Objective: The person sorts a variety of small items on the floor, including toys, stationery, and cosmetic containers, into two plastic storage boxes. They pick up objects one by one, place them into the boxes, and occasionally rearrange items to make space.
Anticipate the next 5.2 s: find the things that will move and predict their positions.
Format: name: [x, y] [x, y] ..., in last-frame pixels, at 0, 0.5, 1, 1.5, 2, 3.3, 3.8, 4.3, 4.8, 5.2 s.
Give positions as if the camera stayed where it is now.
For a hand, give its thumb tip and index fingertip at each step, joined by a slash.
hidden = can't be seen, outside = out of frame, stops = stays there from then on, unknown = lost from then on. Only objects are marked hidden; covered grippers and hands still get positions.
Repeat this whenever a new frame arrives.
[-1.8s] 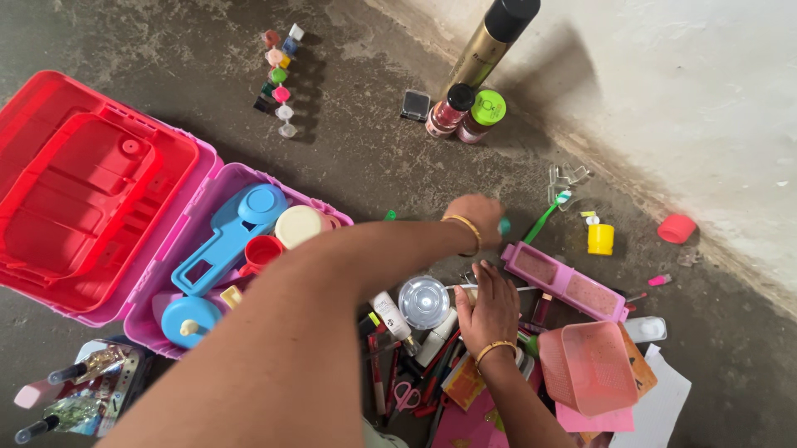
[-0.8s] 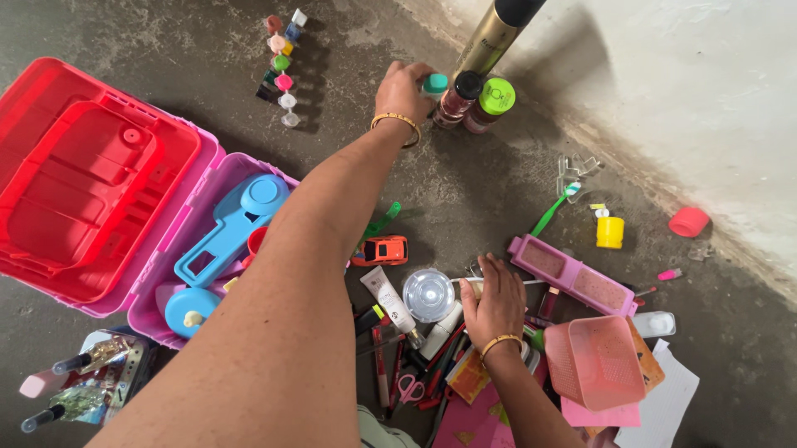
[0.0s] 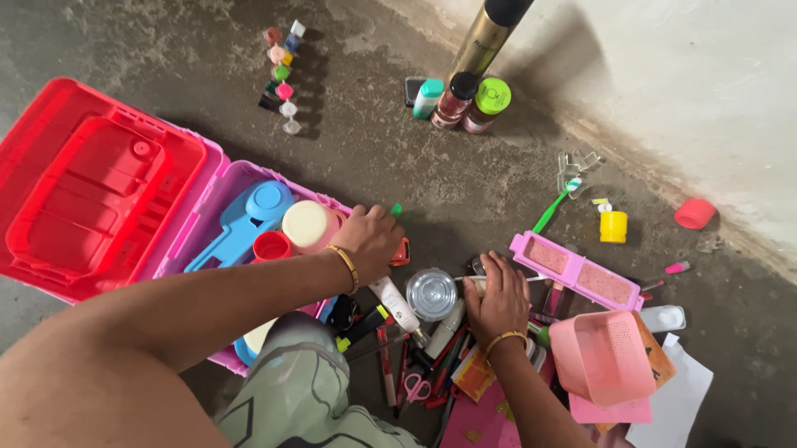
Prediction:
orange toy car: [400, 253] [393, 150] [413, 101] stops
pink handwritten note: [610, 412] [610, 412] [610, 412] [610, 412] [610, 412] [610, 412] [610, 412] [610, 412] [610, 412] [586, 399]
left hand: [388, 270]/[390, 240] [405, 158]/[380, 143] [386, 89]/[386, 53] [412, 169]/[415, 143] [414, 285]/[432, 248] outside outside outside outside outside
right hand: [468, 280]/[486, 256] [469, 279]/[486, 255] [469, 276]/[488, 253] [468, 276]/[487, 252] [468, 279]/[487, 254] [608, 399]/[588, 357] outside/[745, 432] outside/[628, 424] [605, 430]/[607, 419] [597, 406]/[604, 408]

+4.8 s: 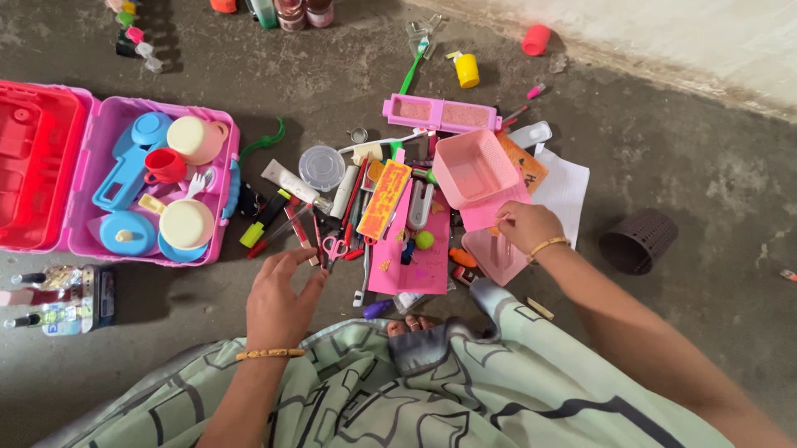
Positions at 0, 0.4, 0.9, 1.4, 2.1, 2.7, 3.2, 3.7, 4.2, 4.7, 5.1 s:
orange greeting card: [523, 163] [523, 163] [527, 139] [634, 205] [650, 158] [693, 101] stops
pink handwritten note: [491, 212] [490, 213] [512, 186] [588, 196] [533, 226] [533, 226] [533, 226] [533, 226] [536, 227] [539, 228] [517, 213]
dark brown slotted cup: [638, 241] [638, 241] [638, 241] [638, 241] [638, 241] [638, 241] [651, 225] [654, 275] [711, 254] stops
left hand: [322, 274]/[310, 254] [311, 276]/[302, 255] [323, 270]/[315, 251] [366, 258]/[359, 239] [355, 248]/[349, 229] [338, 239]/[332, 226] [347, 242]/[341, 224] [348, 259]/[344, 242] [340, 263]/[336, 246] [333, 268]/[328, 251] [332, 267]/[327, 251]
right hand: [500, 222]/[502, 215] [500, 214]/[511, 217] [521, 190]/[551, 164] [623, 190]/[633, 185] [663, 181]/[664, 174] [672, 168]/[685, 157] [658, 235]/[654, 209] [659, 274]/[664, 258] [542, 239]/[568, 228] [535, 247]/[553, 239] [542, 245]/[559, 238]

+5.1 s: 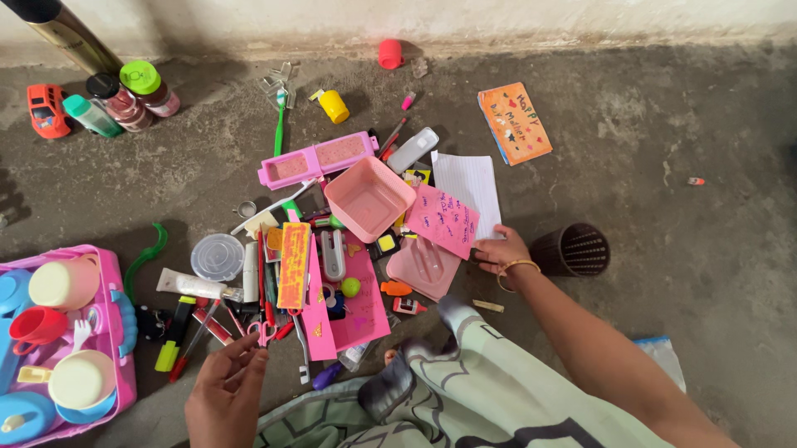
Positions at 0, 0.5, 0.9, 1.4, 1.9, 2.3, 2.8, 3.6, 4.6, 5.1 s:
pink handwritten note: [442, 220] [438, 218] [495, 150] [521, 116] [521, 116] [521, 116] hidden hidden hidden hidden
white lined paper sheet: [470, 188] [470, 188] [470, 188] [470, 188] [471, 198] [474, 184] [521, 133] [507, 122] stops
yellow cartoon bookmark card: [416, 180] [416, 180] [416, 180] [416, 180] [416, 180] [416, 180] [416, 180] [416, 180] [447, 174] [504, 134]
left hand: [261, 353]/[253, 337] [260, 355]/[253, 338] [257, 356]/[248, 340] [248, 354]/[239, 340] [248, 357]/[240, 343] [247, 356]/[240, 342] [321, 282]/[302, 252] [368, 321]/[361, 267] [360, 330]/[357, 282] [358, 335]/[355, 285]
right hand: [476, 242]/[492, 228] [458, 242]/[473, 232] [511, 182]/[515, 177] [508, 179]/[526, 174] [466, 236]/[504, 207] [486, 211]/[494, 204] [546, 165]/[551, 157] [511, 157]/[525, 137] [440, 196]/[442, 188] [517, 153]/[528, 138]

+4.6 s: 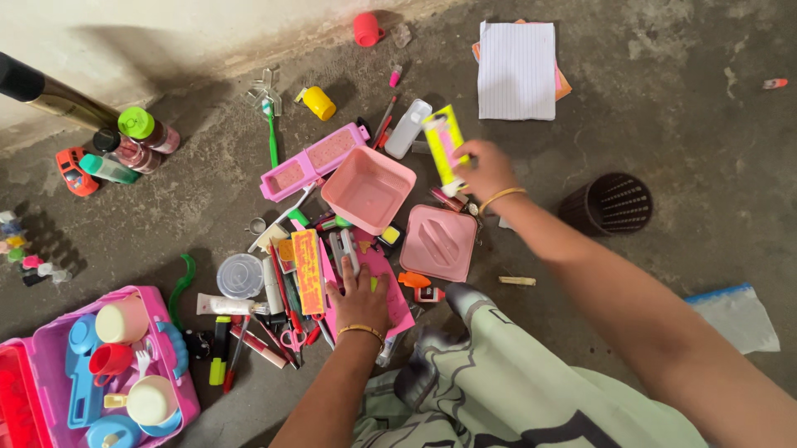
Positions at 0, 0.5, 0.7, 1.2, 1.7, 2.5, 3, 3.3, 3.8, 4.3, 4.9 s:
yellow cartoon bookmark card: [446, 149] [506, 88] [506, 88] [506, 88] [506, 88] [506, 88] [506, 88] [506, 88] [506, 88] [506, 88] hidden
pink folded card with hearts: [389, 296] [389, 296] [389, 296] [389, 296] [382, 277] [335, 261] [324, 274] [328, 268] [381, 299] [391, 240] [501, 100]
left hand: [393, 320]/[383, 273] [390, 326]/[382, 276] [389, 320]/[383, 274] [390, 322]/[383, 275] [402, 329]/[389, 288] [328, 300]/[322, 294] [247, 292]/[245, 289] [247, 309]/[245, 298] [364, 372]/[366, 367] [356, 313]/[362, 297] [397, 304]/[382, 250]
right hand: [456, 169]/[457, 159] [544, 98]/[555, 77] [496, 149]/[497, 134] [454, 242]/[450, 206] [448, 248]/[448, 205] [417, 249]/[403, 220] [390, 253]/[378, 224] [391, 241]/[380, 237] [401, 220]/[396, 228] [443, 200]/[427, 182] [546, 121]/[548, 116]

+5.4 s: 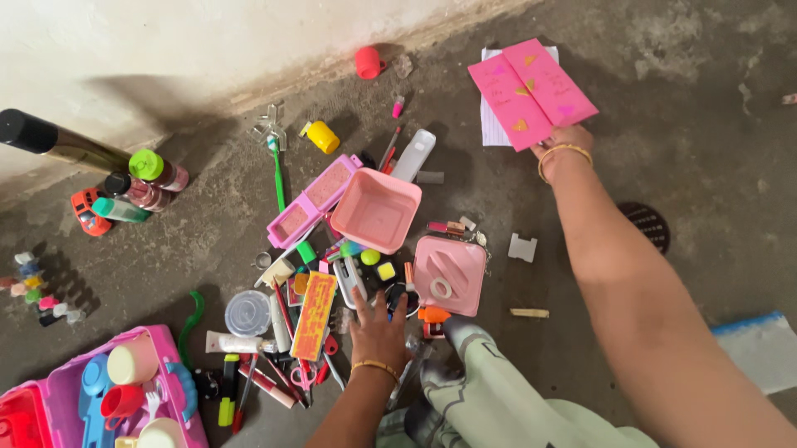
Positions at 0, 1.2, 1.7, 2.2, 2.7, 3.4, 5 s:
pink plastic basket: [375, 209] [375, 209] [375, 209] [375, 209] [375, 209] [354, 203] outside
left hand: [412, 359]/[402, 294] [402, 339]/[398, 282] [407, 348]/[398, 284] [395, 327]/[399, 282] [411, 316]/[395, 278] [355, 247]/[340, 238] outside
right hand: [556, 124]/[556, 114] [461, 248]/[457, 234] [437, 290]/[436, 274] [457, 277]/[455, 234] [464, 302]/[450, 235] [463, 300]/[450, 233] outside

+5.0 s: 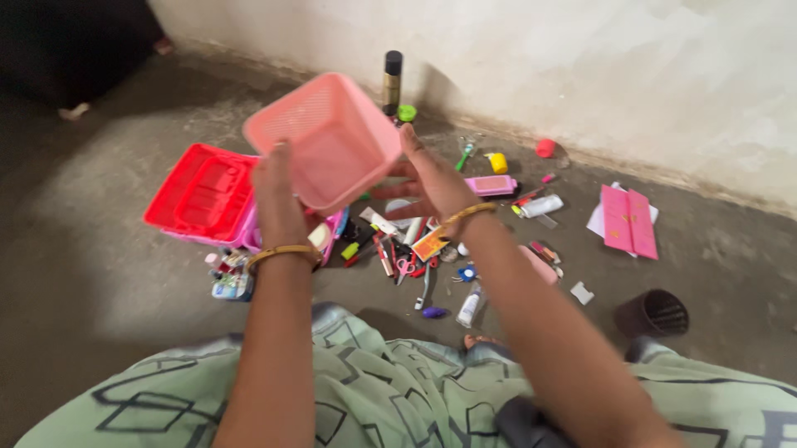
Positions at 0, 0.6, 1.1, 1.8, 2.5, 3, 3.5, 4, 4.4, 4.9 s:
pink plastic basket: [324, 141] [427, 167] [414, 175] [400, 183] [407, 212] [403, 213] [405, 219] [395, 237] [392, 229] [383, 204]
white tube in clear wrapper: [471, 306] [471, 306] [471, 306] [471, 306] [471, 306] [471, 306] [463, 320] [481, 215] [392, 211] [378, 226]
left hand: [280, 139]/[290, 140] [388, 162]/[393, 151] [408, 183]/[407, 175] [364, 177]/[364, 174] [380, 201]/[356, 198] [374, 204]/[352, 201] [378, 210]/[353, 205] [375, 219]/[345, 221] [368, 209]/[350, 213] [343, 194]/[338, 194]
right hand: [407, 134]/[385, 145] [478, 194]/[473, 190] [478, 178]/[472, 173] [539, 233]/[541, 224] [504, 272]/[500, 261] [480, 304]/[480, 296] [461, 333]/[466, 304] [473, 233]/[494, 207] [406, 227]/[393, 204] [455, 179]/[452, 153]

